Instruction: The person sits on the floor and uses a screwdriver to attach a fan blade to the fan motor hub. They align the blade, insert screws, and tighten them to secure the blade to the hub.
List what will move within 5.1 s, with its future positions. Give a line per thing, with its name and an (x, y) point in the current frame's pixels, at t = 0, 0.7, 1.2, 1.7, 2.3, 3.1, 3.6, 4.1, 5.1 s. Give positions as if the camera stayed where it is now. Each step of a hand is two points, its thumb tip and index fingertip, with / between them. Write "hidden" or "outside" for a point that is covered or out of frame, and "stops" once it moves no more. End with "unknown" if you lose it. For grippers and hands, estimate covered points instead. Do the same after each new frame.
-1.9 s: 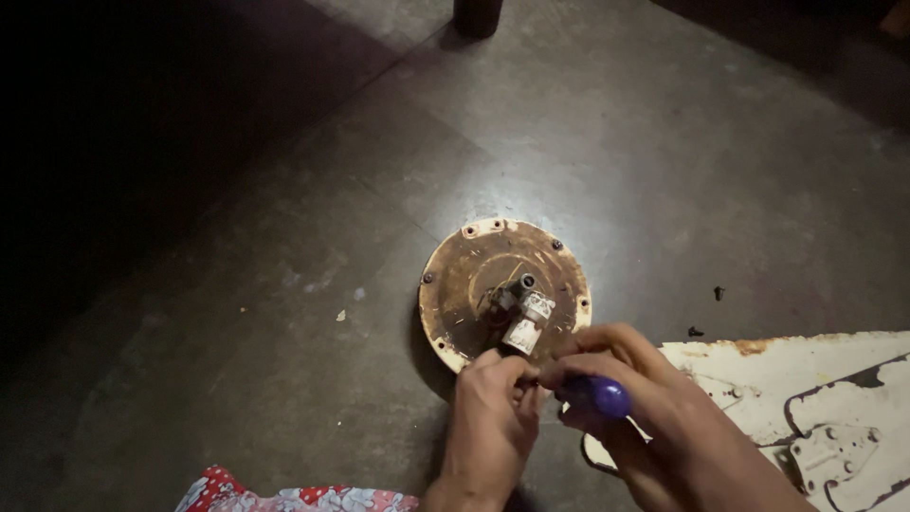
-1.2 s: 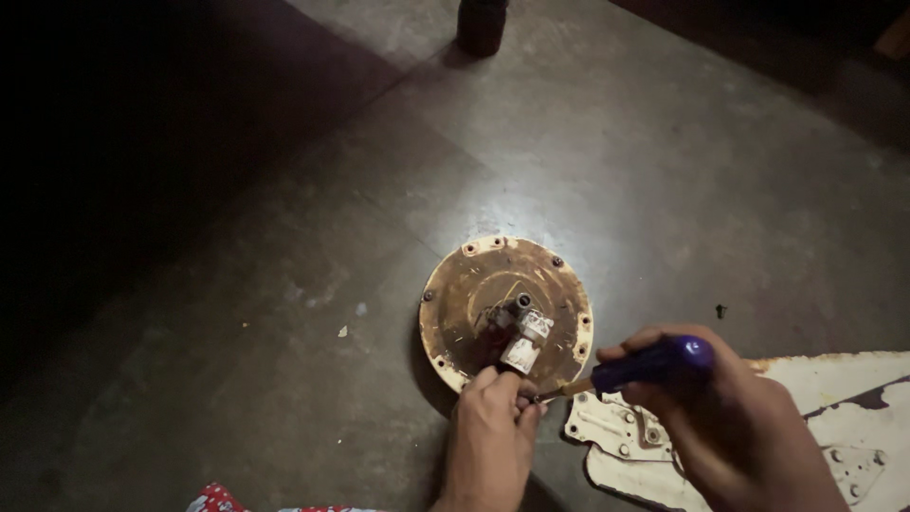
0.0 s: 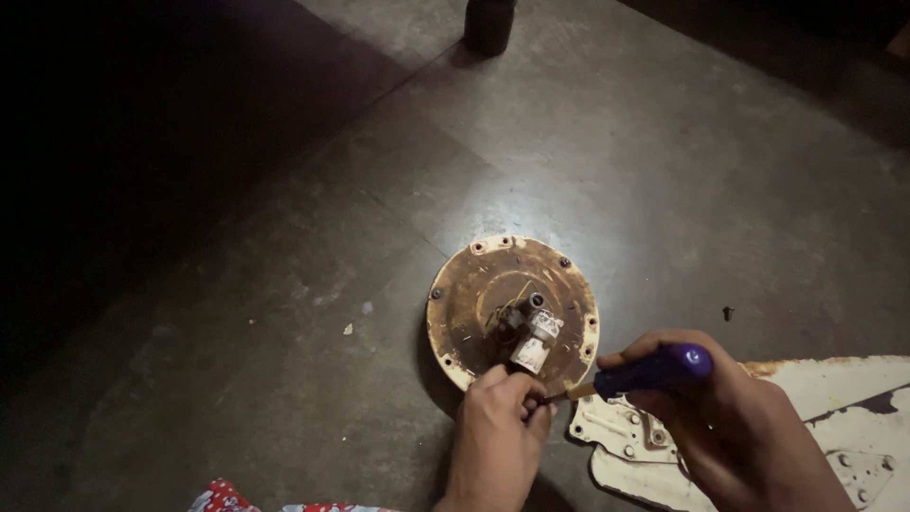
purple-handled screwdriver: (634, 375) (604, 387) (597, 384) (581, 389) (595, 398) (583, 371) (572, 367) (577, 382) (818, 427)
right hand: (640, 411)/(634, 362) (595, 415)/(592, 363) (586, 412)/(584, 356) (565, 431)/(545, 373) (561, 409)/(585, 370) (566, 395)/(566, 349) (556, 395)/(558, 351) (564, 417)/(541, 388) (815, 386)/(815, 378)

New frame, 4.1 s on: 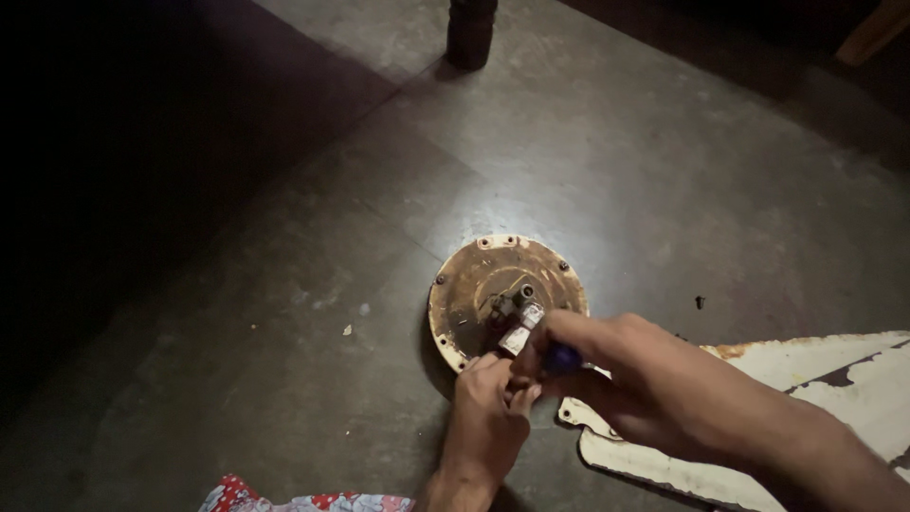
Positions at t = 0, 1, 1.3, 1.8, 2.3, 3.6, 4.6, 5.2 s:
purple-handled screwdriver: (557, 360) (771, 391) (757, 363) (677, 376) (656, 391) (650, 381) (663, 388) (652, 390)
round rusty fan motor hub: (508, 314) (508, 314) (508, 314) (508, 314) (508, 314) (485, 318) (497, 310) (497, 310)
cream fan blade with bracket: (697, 472) (697, 472) (697, 472) (697, 472) (611, 397) (605, 407) stops
left hand: (535, 389)/(522, 389) (535, 391)/(525, 373) (536, 382)/(523, 361) (562, 442)/(544, 436) (560, 429)/(533, 421) (447, 395)/(432, 400) (550, 425)/(544, 414) (557, 431)/(555, 421)
right hand: (548, 391)/(526, 368) (766, 355)/(767, 348) (728, 360)/(724, 348) (648, 370)/(664, 373) (626, 411)/(649, 378) (636, 406)/(637, 356) (644, 401)/(660, 372) (623, 415)/(636, 371)

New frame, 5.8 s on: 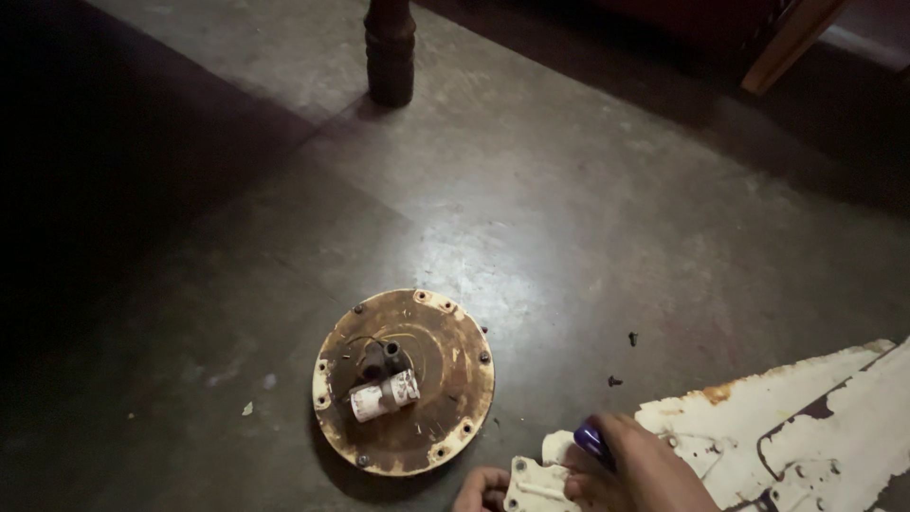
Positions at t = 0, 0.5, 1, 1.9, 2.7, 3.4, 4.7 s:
purple-handled screwdriver: (593, 444) (587, 441) (603, 489) hidden hidden hidden (646, 334)
cream fan blade with bracket: (547, 484) (555, 485) (550, 485) outside outside outside (641, 448)
left hand: (515, 498)/(510, 482) (533, 502)/(498, 456) (513, 496)/(475, 455) unknown
right hand: (587, 439)/(583, 443) (560, 470)/(579, 435) outside/(597, 475) outside unknown

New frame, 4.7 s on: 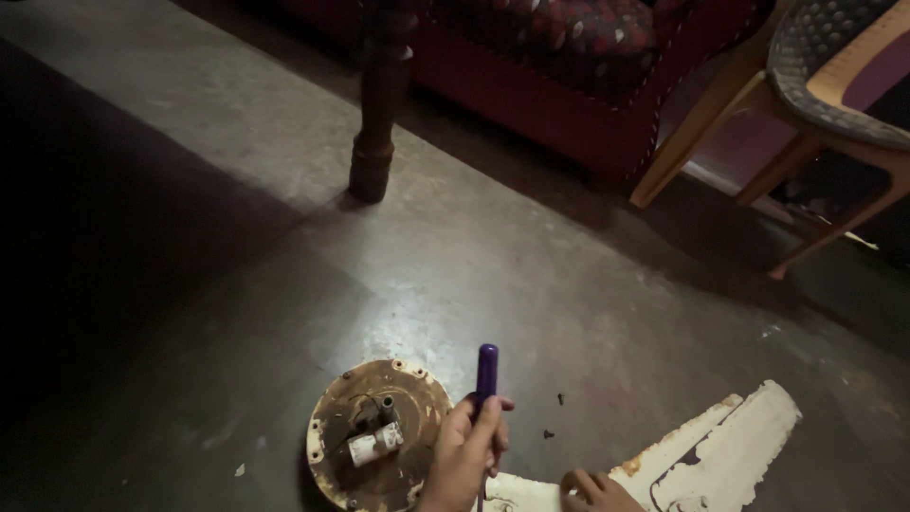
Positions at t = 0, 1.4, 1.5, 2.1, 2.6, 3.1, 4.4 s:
purple-handled screwdriver: (485, 398) (469, 410) (466, 413) (477, 415) (463, 409) (457, 406) (455, 418)
cream fan blade with bracket: (529, 496) hidden hidden hidden hidden hidden outside
left hand: (494, 403)/(510, 409) (490, 415)/(491, 423) (489, 414)/(489, 421) (498, 422)/(495, 432) (483, 412)/(484, 419) (478, 410)/(478, 417) (475, 428)/(475, 437)
right hand: (569, 503)/(562, 489) outside outside outside outside outside outside

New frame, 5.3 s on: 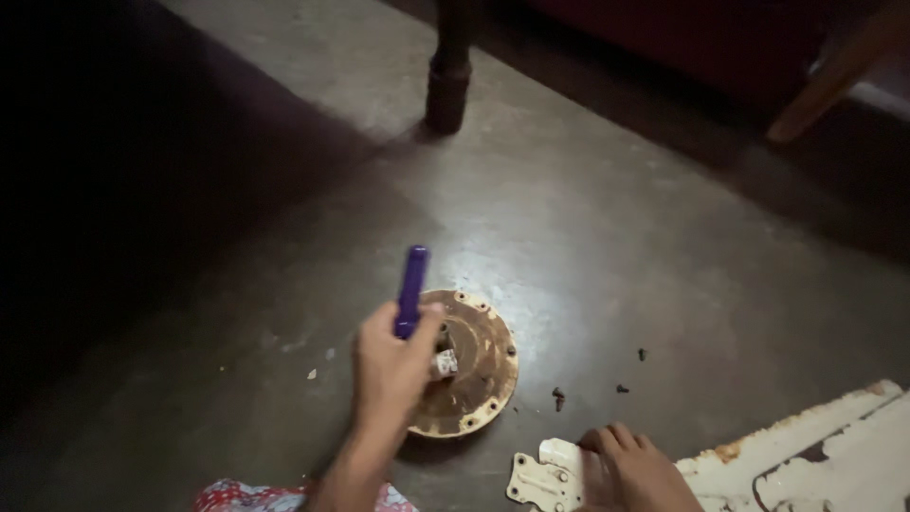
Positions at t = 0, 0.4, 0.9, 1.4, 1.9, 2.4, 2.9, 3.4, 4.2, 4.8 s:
purple-handled screwdriver: (409, 306) (360, 363) (358, 393) (360, 412) (359, 409) (365, 405) (330, 404) (537, 441) (501, 409) (486, 448)
round rusty fan motor hub: (451, 363) (445, 370) (446, 375) (445, 380) (447, 382) (450, 377) stops
cream fan blade with bracket: (569, 481) (576, 485) (582, 459) (584, 442) (583, 434) (587, 435) (587, 434) (602, 453) (578, 435) (576, 455)
left hand: (437, 309)/(431, 328) (388, 356)/(380, 380) (395, 385)/(387, 415) (396, 401)/(385, 433) (397, 404)/(381, 435) (398, 400)/(385, 432) (392, 388)/(379, 403) (553, 465)/(528, 442) (530, 423)/(504, 430) (519, 446)/(503, 456)
right hand: (586, 503)/(584, 436) (571, 496)/(584, 448) (565, 444)/(575, 431) (561, 413)/(564, 408) (556, 403)/(561, 404) (558, 413)/(561, 409) (587, 398)/(594, 404) (629, 441)/(641, 454) (572, 395)/(590, 387) (579, 384)/(579, 384)

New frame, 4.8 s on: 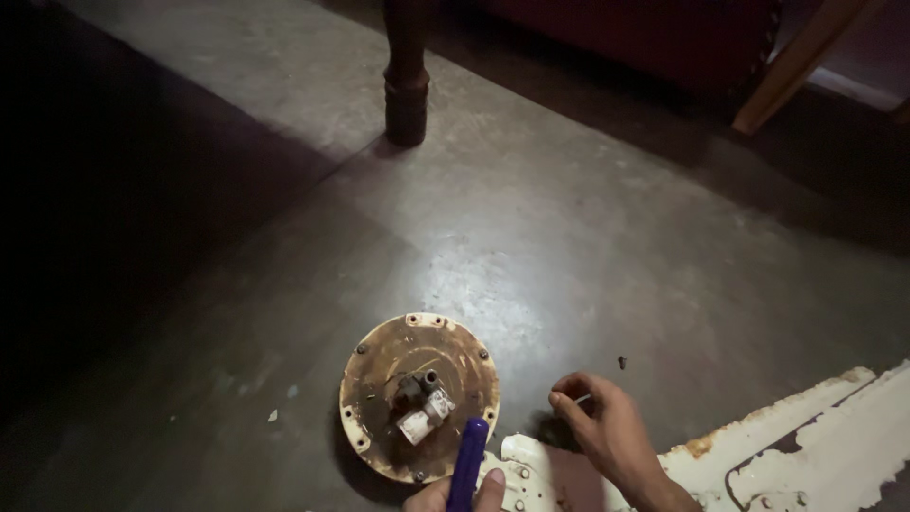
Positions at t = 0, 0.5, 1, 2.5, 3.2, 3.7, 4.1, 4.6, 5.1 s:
purple-handled screwdriver: (465, 472) (432, 478) (521, 494) hidden (606, 476) (506, 399) (489, 393) (422, 360) (419, 352)
cream fan blade with bracket: (555, 481) (559, 483) (580, 493) hidden outside outside outside (608, 496) (615, 489)
cream fan blade with chipped edges: (832, 444) (832, 444) (832, 444) (832, 444) (862, 402) (800, 396) stops
small dark screw: hidden (557, 418) hidden hidden hidden (583, 386) (531, 390) hidden hidden
left hand: (500, 469)/(485, 479) (462, 464)/(454, 478) (504, 494)/(496, 504) unknown
right hand: (559, 398)/(559, 397) (567, 413)/(568, 418) (600, 423)/(608, 423) (749, 403)/(757, 397) (769, 407)/(748, 423) (625, 392)/(606, 396) (550, 398)/(535, 399) (576, 505)/(571, 436) (594, 503)/(593, 431)

